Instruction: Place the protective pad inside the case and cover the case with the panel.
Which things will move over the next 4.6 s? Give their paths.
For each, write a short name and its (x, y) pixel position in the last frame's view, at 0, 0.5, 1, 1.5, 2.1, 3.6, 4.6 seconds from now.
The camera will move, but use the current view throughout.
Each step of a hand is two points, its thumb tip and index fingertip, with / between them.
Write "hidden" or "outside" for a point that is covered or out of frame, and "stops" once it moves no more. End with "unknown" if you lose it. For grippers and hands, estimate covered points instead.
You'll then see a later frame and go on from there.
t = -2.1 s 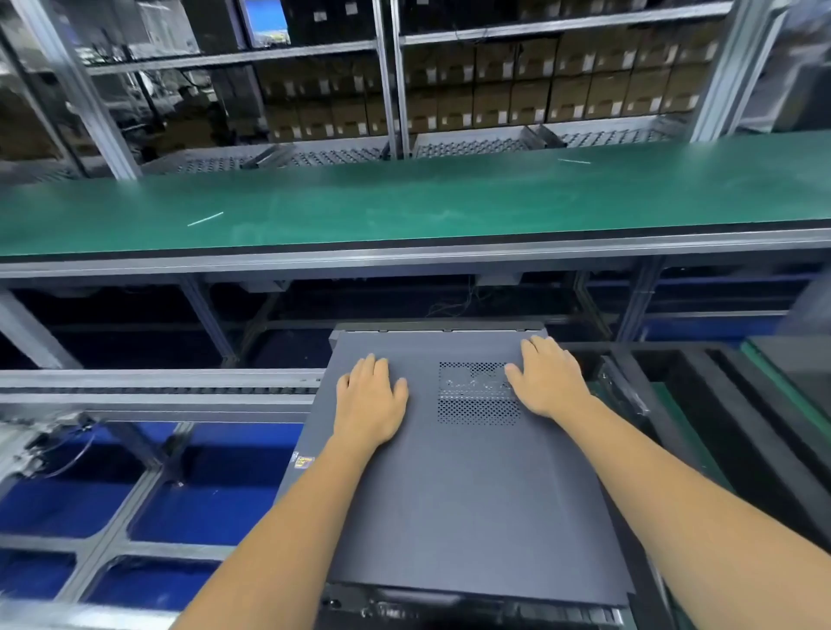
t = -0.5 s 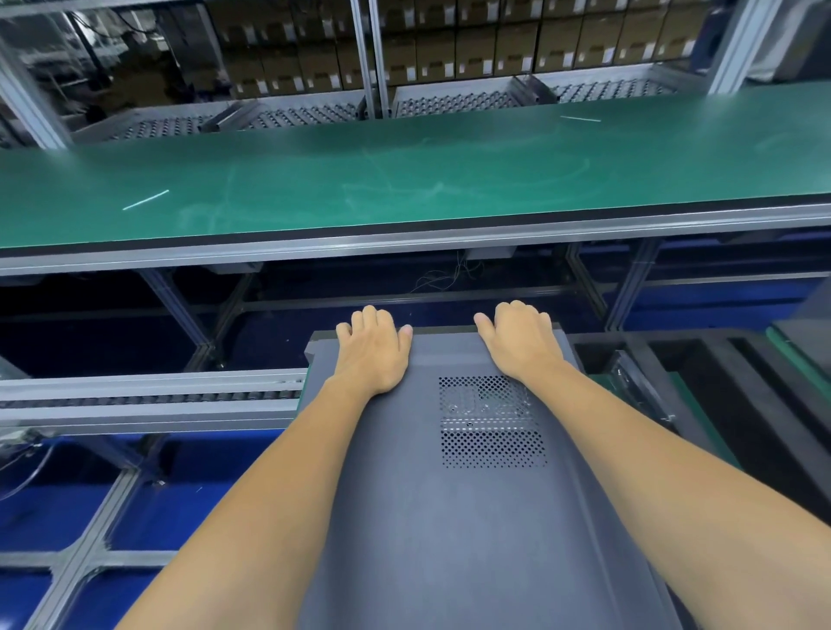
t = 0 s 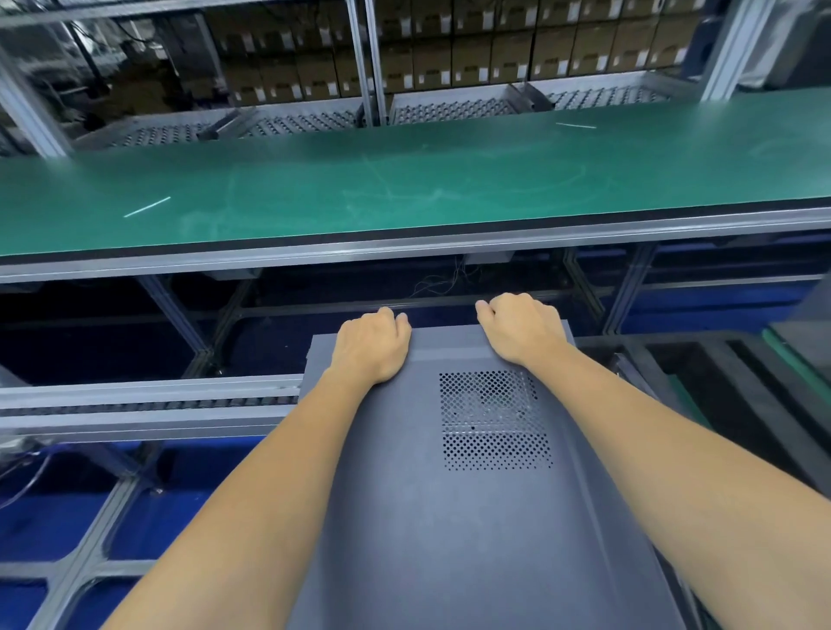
gray vented case panel: (464, 494) (461, 500) (465, 501) (460, 495) (463, 496) (444, 557) (456, 569)
left hand: (397, 309)/(386, 332) (397, 323)/(386, 340) (422, 342)/(407, 341) (419, 331)/(410, 333) (418, 326)/(405, 338) (273, 608)/(262, 623) (262, 615)/outside
right hand: (486, 296)/(501, 328) (485, 309)/(497, 334) (500, 326)/(517, 321) (499, 320)/(501, 325) (497, 319)/(505, 324) (619, 608)/outside outside/(529, 592)

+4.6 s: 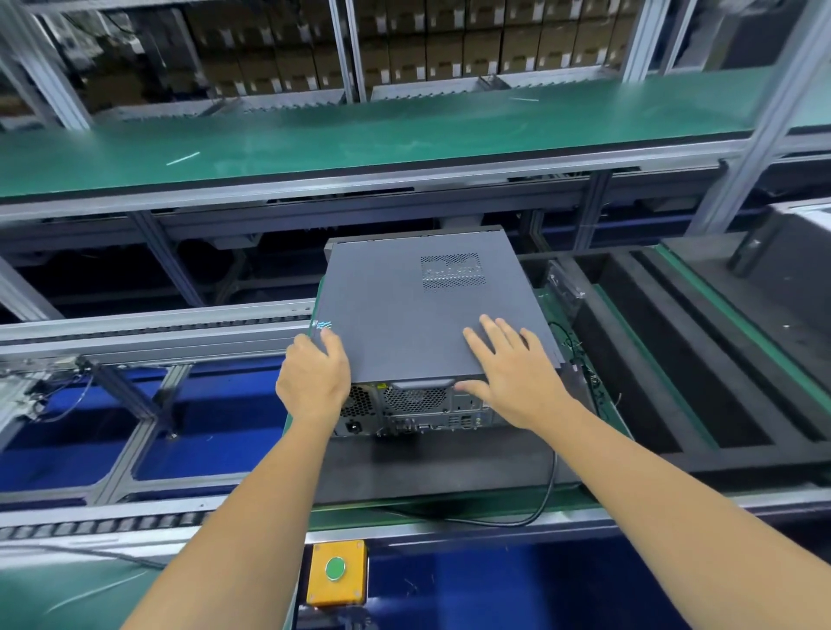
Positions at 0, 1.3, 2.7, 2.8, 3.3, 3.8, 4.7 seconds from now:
left hand: (320, 328)/(318, 355) (314, 328)/(321, 356) (314, 364)/(311, 346) (315, 365)/(304, 344) (311, 366)/(303, 349) (334, 361)/(311, 359) (295, 372)/(307, 376)
right hand: (454, 380)/(468, 324) (480, 336)/(492, 336) (498, 335)/(524, 305) (494, 356)/(521, 311) (504, 367)/(530, 316) (537, 364)/(543, 314) (552, 364)/(538, 318)

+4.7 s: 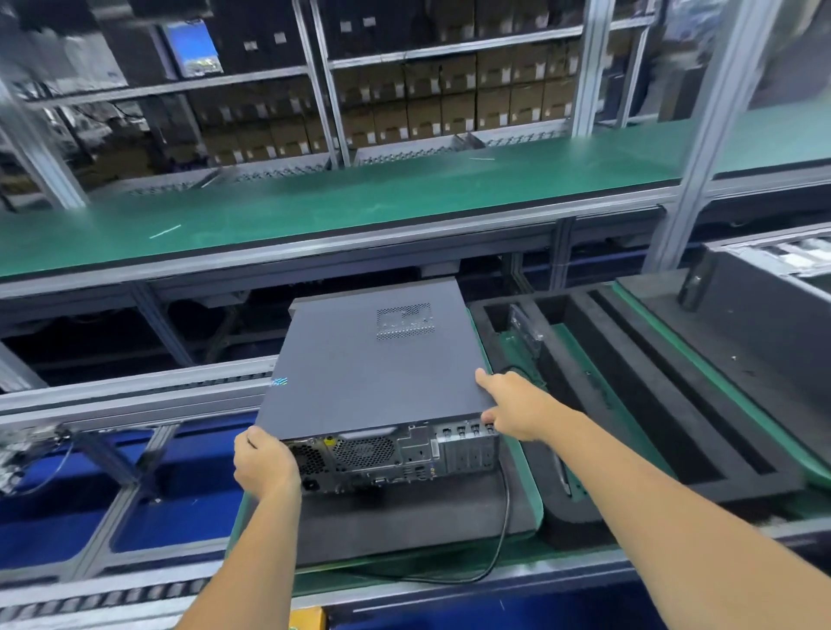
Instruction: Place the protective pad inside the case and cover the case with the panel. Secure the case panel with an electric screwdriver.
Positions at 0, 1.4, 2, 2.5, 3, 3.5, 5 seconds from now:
gray vented case panel: (378, 359) (359, 372) stops
black corded electric screwdriver: hidden (555, 451) (558, 387) (555, 328) (570, 316) (590, 308) (598, 334)
left hand: (245, 435)/(260, 437) (544, 364)/(538, 364) (523, 341)/(523, 353) (550, 320)/(569, 347) (590, 365)/(574, 370) (543, 357)/(544, 361) (574, 404)/(577, 399)
right hand: (492, 412)/(479, 367) (549, 407)/(545, 413) (532, 354)/(542, 353) (542, 302)/(557, 316) (546, 305)/(557, 312) (571, 283)/(580, 296) (579, 310)/(592, 319)

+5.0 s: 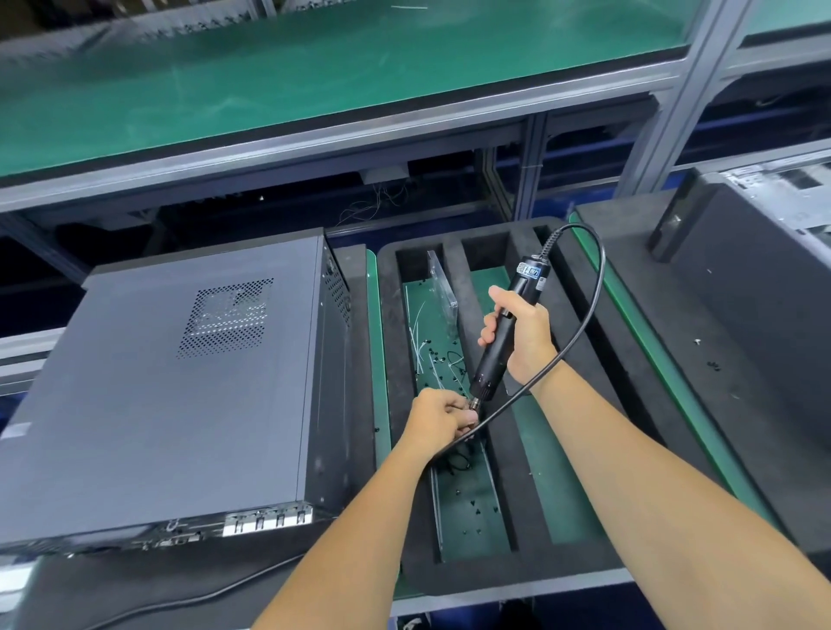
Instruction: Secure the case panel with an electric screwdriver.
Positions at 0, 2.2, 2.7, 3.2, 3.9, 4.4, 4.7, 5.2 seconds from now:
black corded electric screwdriver: (506, 333) (463, 343) (464, 339) (498, 320) (455, 280) (248, 503) outside outside
right hand: (485, 293)/(499, 309) (429, 321)/(439, 332) (430, 317)/(445, 328) (467, 289)/(479, 302) (442, 217)/(458, 232) (270, 443)/(236, 493) outside/(228, 620) outside

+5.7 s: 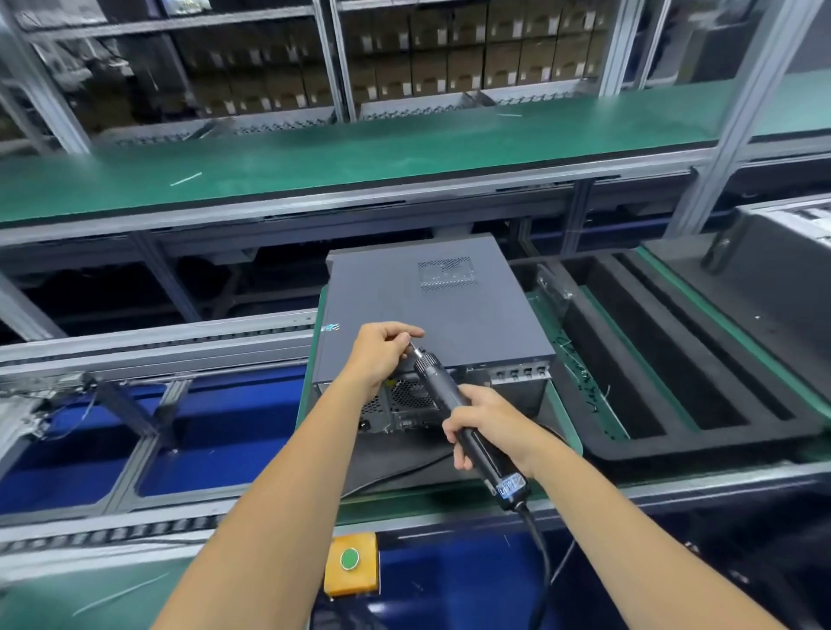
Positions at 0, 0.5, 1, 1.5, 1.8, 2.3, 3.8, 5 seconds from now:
black corded electric screwdriver: (466, 426) (506, 439) (515, 452) (530, 448) (531, 443) (555, 433) (602, 460) (594, 465)
small screw: (409, 342) (438, 352) (440, 370) (452, 365) (455, 357) (491, 341) (547, 368) (550, 368)
left hand: (401, 337)/(422, 335) (432, 350)/(441, 346) (432, 363)/(441, 365) (445, 356)/(451, 368) (450, 348)/(458, 362) (486, 330)/(500, 341) (537, 366)/(559, 370) (533, 364)/(552, 372)
right hand: (444, 427)/(442, 412) (483, 440)/(480, 423) (495, 455)/(488, 439) (509, 451)/(505, 434) (510, 446)/(508, 431) (529, 424)/(522, 413) (579, 478)/(566, 412) (561, 474)/(564, 414)

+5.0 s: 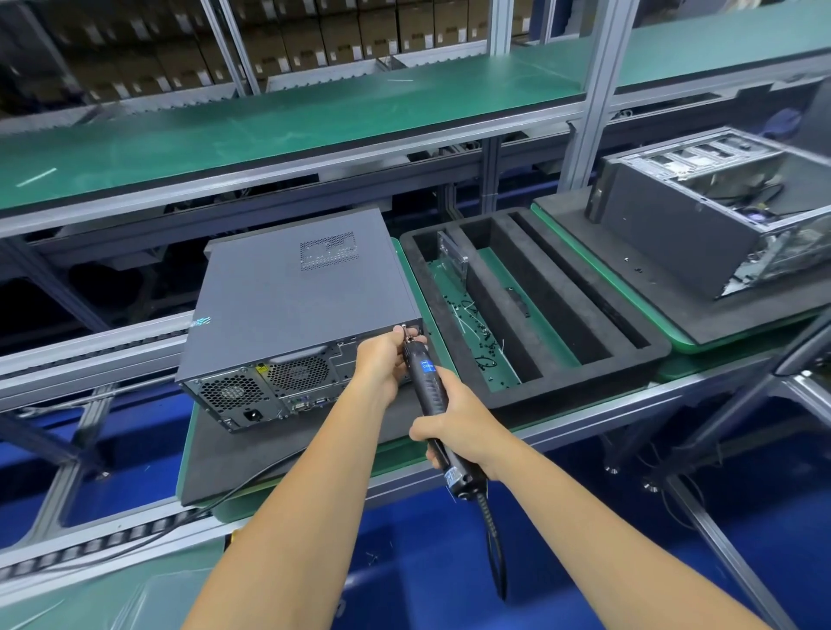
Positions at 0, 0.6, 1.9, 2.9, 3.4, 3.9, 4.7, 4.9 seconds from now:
black corded electric screwdriver: (441, 416) (440, 414) (509, 312) (512, 271) (506, 273) (506, 274) (475, 231) (429, 244)
small screw: hidden hidden hidden hidden hidden hidden (416, 202) (376, 208)
left hand: (400, 329)/(417, 334) (413, 326)/(420, 341) (452, 250)/(451, 266) (477, 312)/(482, 317) (480, 312)/(484, 315) (477, 297)/(481, 296) (411, 204)/(419, 199) (373, 202)/(376, 198)
right hand: (409, 430)/(415, 373) (406, 426)/(415, 378) (485, 325)/(493, 297) (493, 264)/(501, 268) (488, 270)/(496, 269) (486, 272)/(490, 269) (461, 232)/(457, 233) (413, 245)/(416, 239)

